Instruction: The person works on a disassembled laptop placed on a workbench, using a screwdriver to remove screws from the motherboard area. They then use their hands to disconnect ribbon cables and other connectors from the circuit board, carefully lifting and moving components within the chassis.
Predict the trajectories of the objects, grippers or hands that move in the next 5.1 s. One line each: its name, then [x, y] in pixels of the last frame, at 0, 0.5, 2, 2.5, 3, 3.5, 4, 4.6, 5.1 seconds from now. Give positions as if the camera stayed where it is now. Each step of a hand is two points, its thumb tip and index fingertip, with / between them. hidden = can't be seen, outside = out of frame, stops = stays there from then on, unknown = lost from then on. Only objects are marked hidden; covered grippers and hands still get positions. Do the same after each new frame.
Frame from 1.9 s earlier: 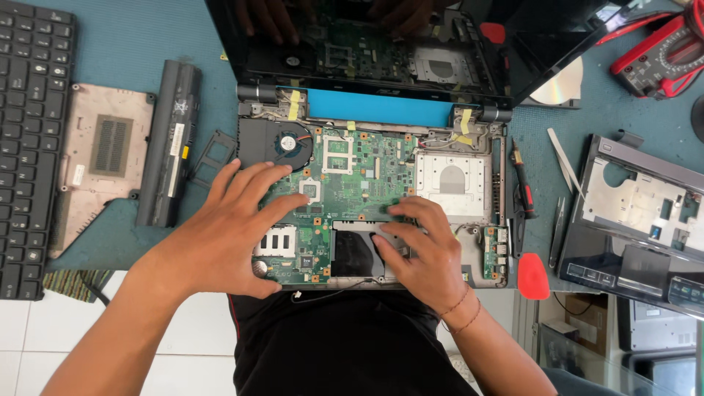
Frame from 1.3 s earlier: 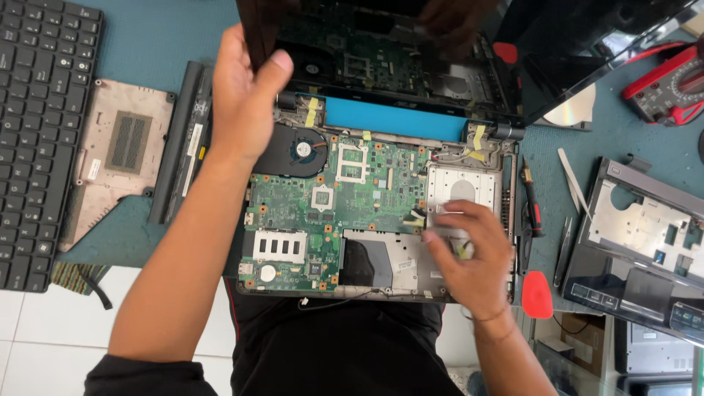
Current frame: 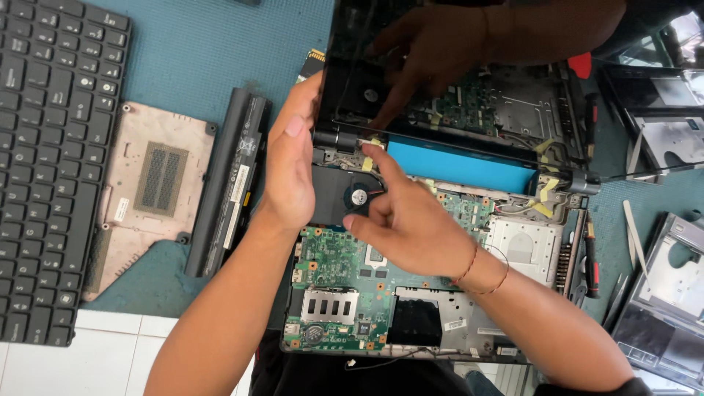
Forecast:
open disassembled laptop: [445, 189] [454, 186] [443, 189] [439, 189] [440, 188] [442, 189] [443, 199] [444, 200] [440, 205]
right hand: [348, 223]/[362, 147] [332, 246]/[364, 148] [408, 183]/[405, 167] [409, 191]/[410, 180] [424, 188]/[416, 184] [441, 193]/[437, 180] [325, 307]/[333, 244] [328, 260]/[324, 232] [326, 259]/[325, 236]

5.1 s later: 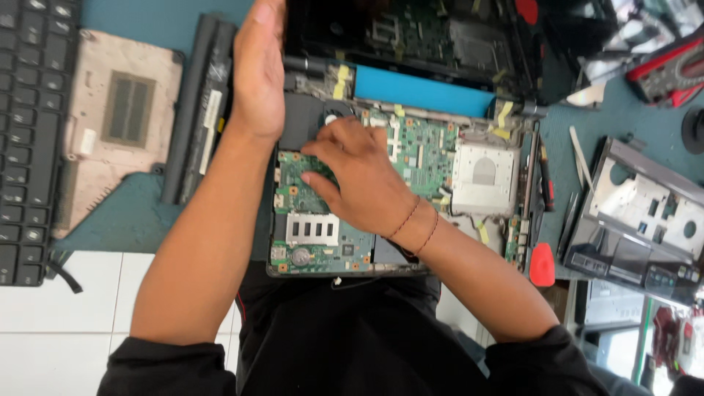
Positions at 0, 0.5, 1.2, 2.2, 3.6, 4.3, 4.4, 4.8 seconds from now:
open disassembled laptop: [412, 116] [424, 116] [439, 116] [437, 112] [435, 103] [437, 91] [438, 89] [439, 84]
right hand: [308, 177]/[305, 153] [481, 190]/[492, 179] [455, 181]/[461, 187] [459, 174]/[459, 184] [456, 159]/[476, 131] [441, 156]/[461, 116] [442, 156]/[462, 116] [450, 152]/[462, 120]

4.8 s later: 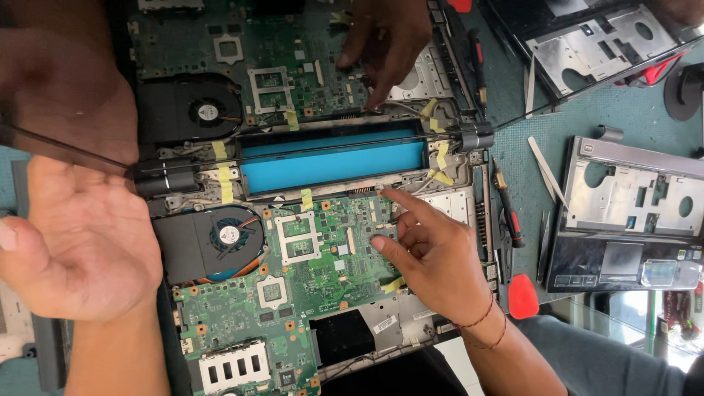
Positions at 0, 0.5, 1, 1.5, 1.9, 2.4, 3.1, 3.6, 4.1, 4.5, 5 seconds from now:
open disassembled laptop: [330, 196] [330, 199] [295, 240] [286, 267] [283, 270] [282, 275] [288, 269] [287, 275] [308, 256] [322, 242] [329, 240]
green laptop motherboard: [293, 291] [294, 290] [274, 315] [283, 311] [285, 309] [287, 315] [284, 317] [275, 338] [283, 313] [293, 311] [291, 306]
left hand: [14, 230]/[73, 115] [12, 232]/[78, 125] [18, 225]/[62, 160] [16, 236]/[83, 200] [24, 222]/[49, 157] [26, 226]/[45, 162] [19, 232]/[55, 153] [14, 235]/[71, 198] unknown
right hand: [377, 241]/[387, 195] [379, 244]/[394, 198] [279, 387]/[253, 389] [324, 393]/[211, 362] [326, 366]/[214, 340] [311, 314]/[207, 340] [312, 326]/[198, 335] outside/[191, 311] [228, 302]/[224, 300] [241, 304]/[228, 303] [250, 302]/[217, 298]

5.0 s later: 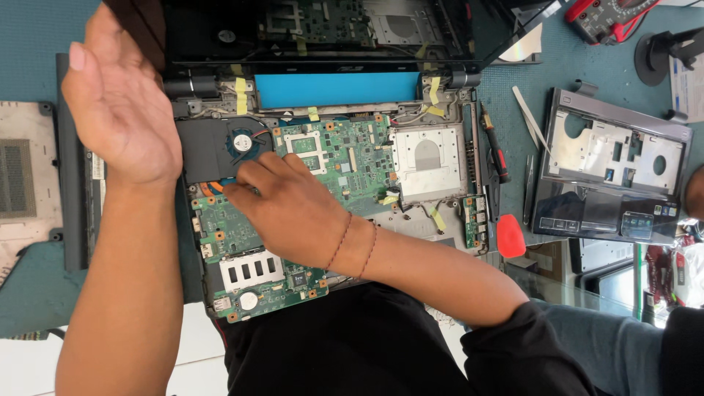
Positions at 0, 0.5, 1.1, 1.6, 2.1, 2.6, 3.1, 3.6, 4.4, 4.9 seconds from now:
left hand: [74, 51]/outside [80, 51]/outside [88, 50]/outside [89, 48]/outside [97, 70]/outside [92, 51]/outside [93, 53]/outside [102, 53]/outside [286, 211]/[252, 160] [351, 300]/[374, 256]
right hand: [260, 198]/[231, 190] [363, 167]/[360, 149] [395, 163]/[395, 176] [395, 163]/[395, 176] [406, 149]/[397, 157] [400, 126]/[388, 120] [411, 129]/[395, 118] [498, 74]/[532, 34] [485, 72]/[505, 61] [482, 74]/[501, 52]

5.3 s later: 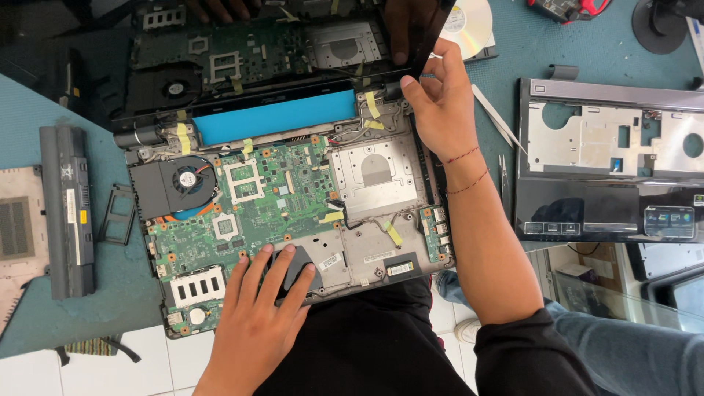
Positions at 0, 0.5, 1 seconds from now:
left hand: [305, 305]/[310, 270] [319, 305]/[307, 273] [286, 302]/[265, 237]

